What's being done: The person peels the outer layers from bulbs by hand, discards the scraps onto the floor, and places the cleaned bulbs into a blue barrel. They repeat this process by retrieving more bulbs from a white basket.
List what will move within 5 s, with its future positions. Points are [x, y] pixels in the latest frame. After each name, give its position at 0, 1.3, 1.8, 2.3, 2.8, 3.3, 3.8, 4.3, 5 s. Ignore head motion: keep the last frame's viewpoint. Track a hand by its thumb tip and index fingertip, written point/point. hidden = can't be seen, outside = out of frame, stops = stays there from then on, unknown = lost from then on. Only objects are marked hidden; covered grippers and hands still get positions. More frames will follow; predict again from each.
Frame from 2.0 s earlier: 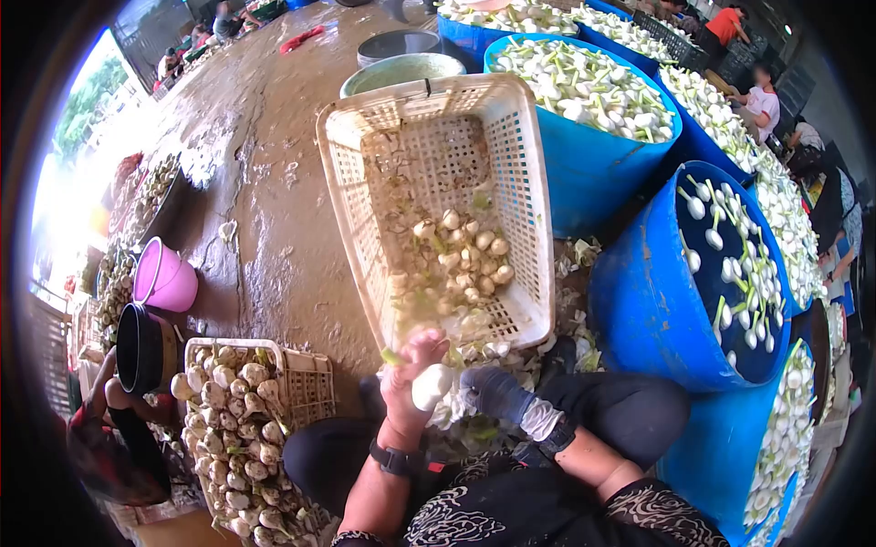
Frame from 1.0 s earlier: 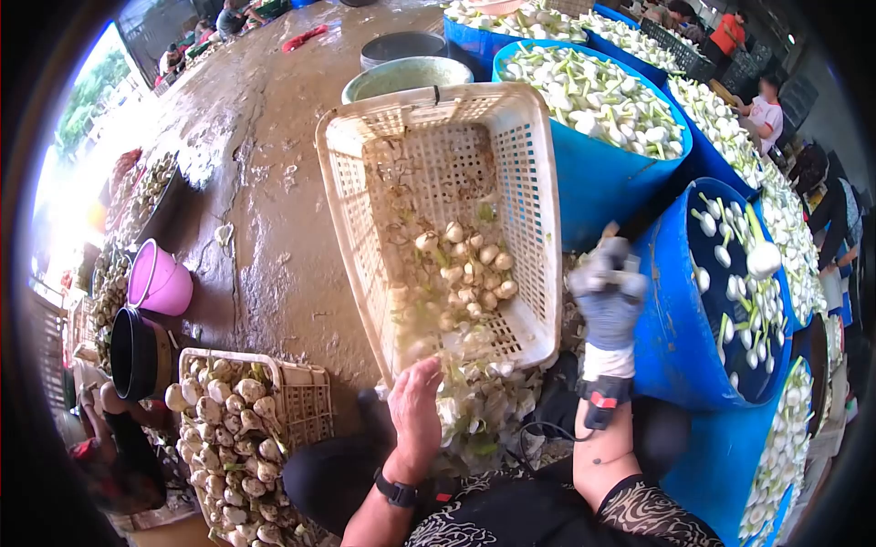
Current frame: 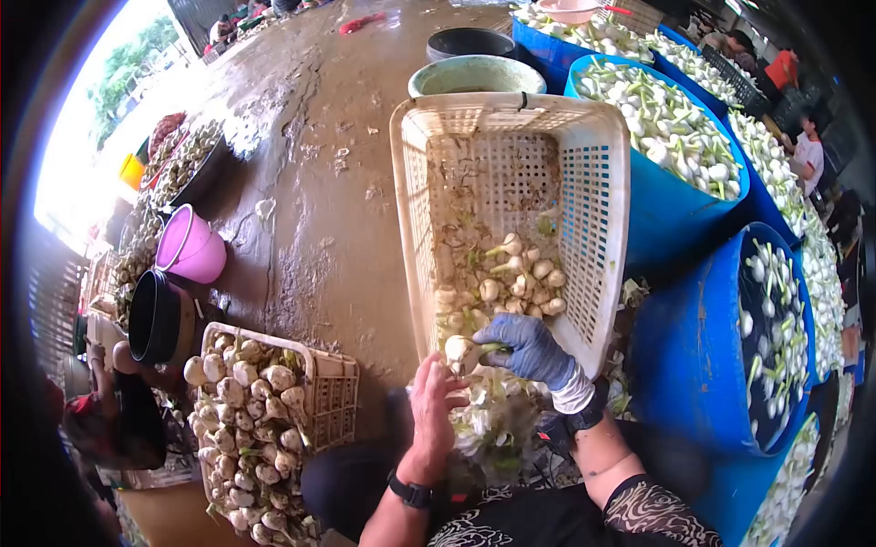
white garlic bulb with green stem: [463, 353] [487, 394] [493, 389] [490, 406] [496, 398] [487, 402] [502, 408] [502, 408] [510, 414]
left hand: [439, 369]/[445, 360] [491, 411]/[479, 384] [491, 394]/[488, 369] [469, 387]/[491, 380] [508, 408]/[485, 388] [504, 419]/[488, 376] [514, 423]/[498, 385] [515, 425]/[503, 388] [508, 431]/[510, 394]
right hand: [485, 361]/[482, 335] [503, 384]/[500, 383] [510, 387]/[508, 374] [506, 398]/[504, 389] [523, 382]/[522, 379] [520, 405]/[522, 388] [534, 399]/[535, 396] stops

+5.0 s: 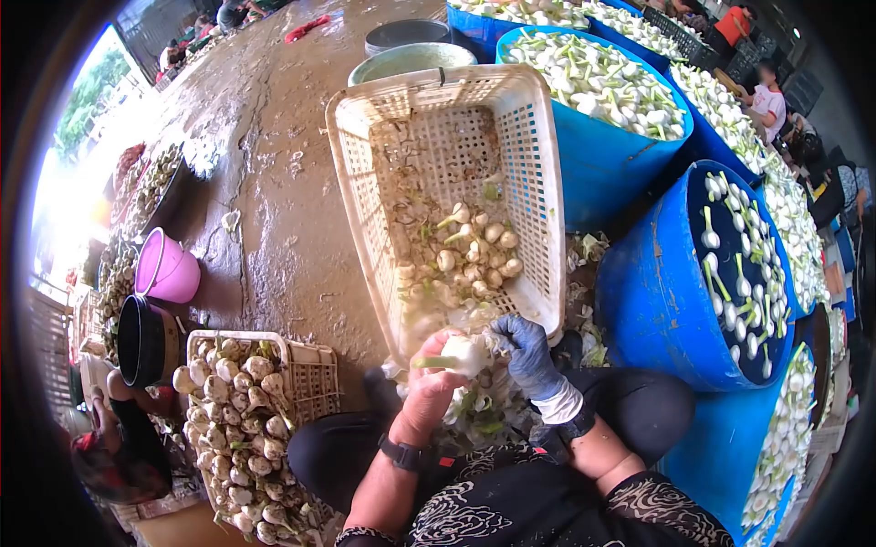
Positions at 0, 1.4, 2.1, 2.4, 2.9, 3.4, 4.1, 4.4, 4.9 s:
white garlic bulb with green stem: hidden hidden hidden [428, 265] [410, 321] [442, 338] [454, 346] [458, 345] [448, 349]
left hand: [461, 372]/[459, 337] [464, 347]/[461, 339] [441, 328]/[445, 333] [426, 322]/[427, 319] [422, 328]/[407, 310] [464, 361]/[437, 327] [445, 357]/[449, 325] [442, 340]/[460, 326] [466, 354]/[444, 331]
right hand: [488, 339]/[488, 335] [473, 370]/[483, 359] [437, 256]/[447, 248] [429, 267]/[430, 253] [459, 297]/[454, 292] [451, 318]/[458, 323] [477, 332]/[474, 324] [465, 345]/[465, 321] [466, 342]/[474, 337]

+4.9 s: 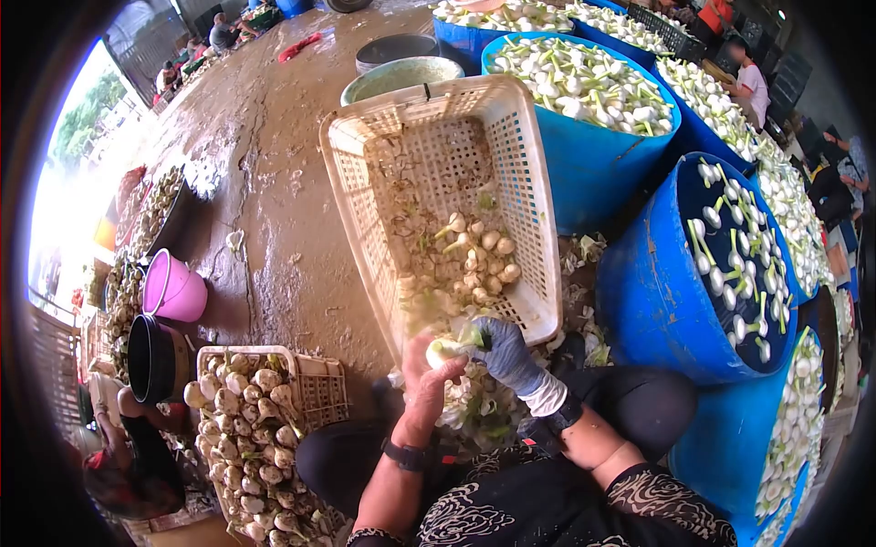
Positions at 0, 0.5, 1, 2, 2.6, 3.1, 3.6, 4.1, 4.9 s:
white garlic bulb with green stem: [445, 353] [446, 356] [452, 359] [456, 360] [450, 363] [474, 380] [490, 391] [501, 399] [466, 361]
left hand: [461, 357]/[441, 337] [461, 370]/[445, 335] [453, 369]/[452, 344] [445, 357]/[446, 344] [453, 358]/[463, 353] [451, 350]/[449, 359] [430, 345]/[428, 346] [445, 351]/[444, 353] [465, 371]/[466, 343]
right hand: [462, 345]/[469, 340] [472, 360]/[467, 334] [470, 343]/[486, 340] [477, 352]/[474, 344] [472, 353]/[477, 337] [466, 359]/[476, 344] [499, 413]/[500, 401] [501, 385]/[500, 382] [487, 359]/[485, 337]

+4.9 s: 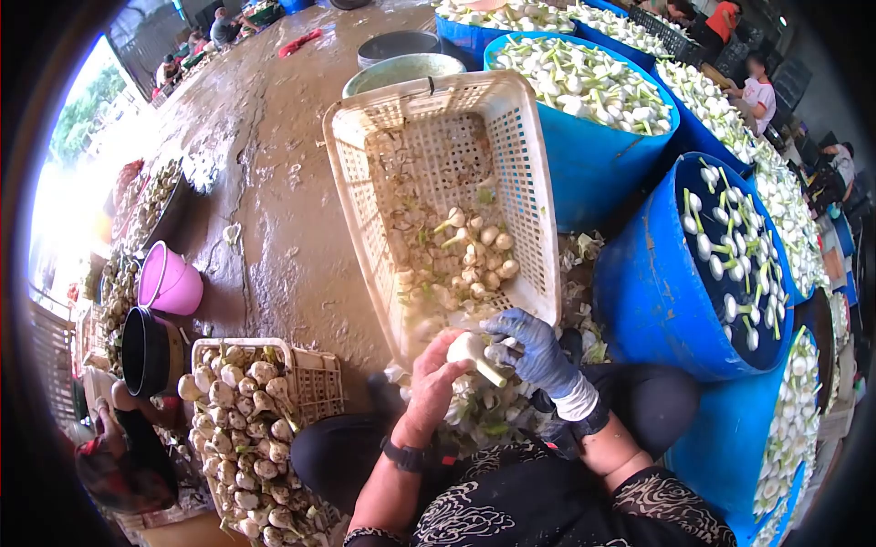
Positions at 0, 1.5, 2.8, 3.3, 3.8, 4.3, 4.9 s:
white garlic bulb with green stem: [468, 350] [461, 349] [472, 360] [477, 344] [475, 347] [477, 350] [475, 330]
left hand: [467, 360]/[467, 333] [468, 357]/[453, 343] [446, 362]/[445, 366] [450, 342]/[450, 339] [452, 348]/[448, 349] [460, 357]/[457, 356] [484, 397]/[475, 389]
right hand: [490, 349]/[487, 326] [480, 367]/[482, 362] [493, 370]/[490, 354] [502, 354]/[496, 336] [503, 353]/[498, 340] [503, 356]/[497, 342] [494, 322]/[497, 325]

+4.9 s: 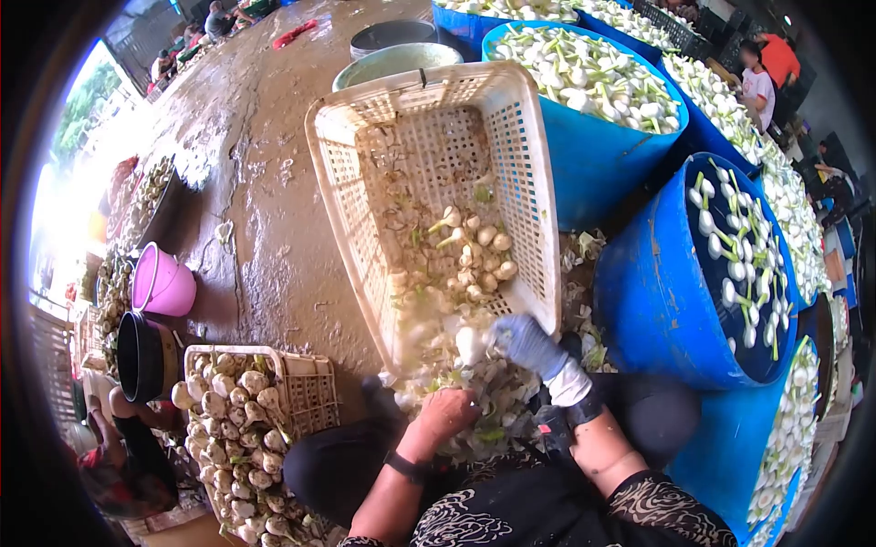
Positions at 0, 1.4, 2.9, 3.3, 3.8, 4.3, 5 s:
white garlic bulb with green stem: hidden [433, 345] [433, 365] [452, 384] [458, 385] [420, 377] [603, 71]
left hand: [479, 411]/[470, 402] [447, 363]/[421, 342] [448, 369]/[439, 353] [460, 403]/[454, 368] [460, 378]/[467, 361] [421, 360]/[426, 349] [426, 350]/[431, 346]
right hand: [489, 337]/[493, 339] [433, 326]/[437, 329] [460, 360]/[462, 351] [490, 344]/[499, 336] [475, 371]/[475, 366] [465, 394]/[450, 361] [441, 191]/[451, 185]

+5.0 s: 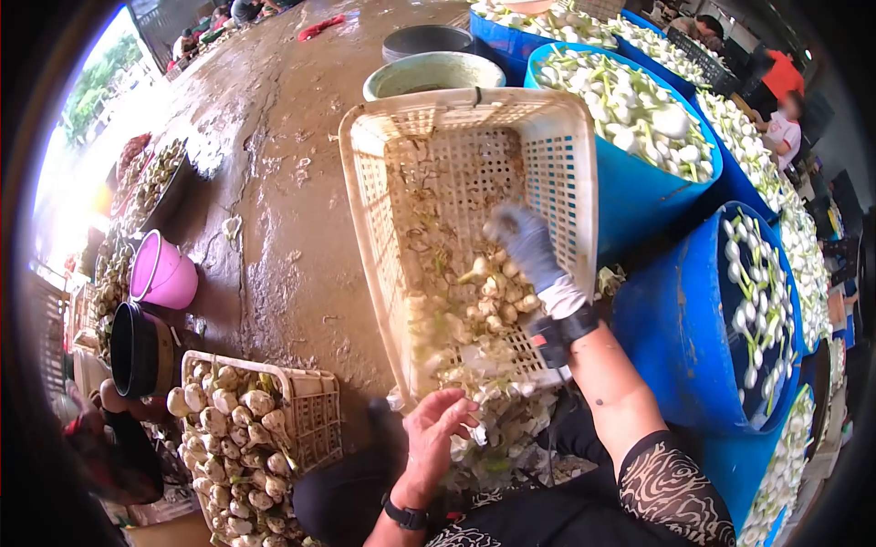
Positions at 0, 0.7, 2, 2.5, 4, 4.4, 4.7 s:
white garlic bulb with green stem: hidden [446, 341] [475, 413] [473, 413] [496, 440] [496, 429] [498, 437]
left hand: [461, 401]/[464, 395] [447, 384]/[435, 368] [447, 412]/[480, 406] [497, 426]/[477, 394] [498, 454]/[496, 424] [507, 443]/[494, 410] [498, 453]/[489, 416]
right hand: [485, 227]/[495, 220] [457, 300]/[442, 308] [502, 400]/[506, 374] [500, 403]/[501, 384] [534, 397]/[538, 389] [519, 423]/[525, 422] [529, 407]/[533, 405]

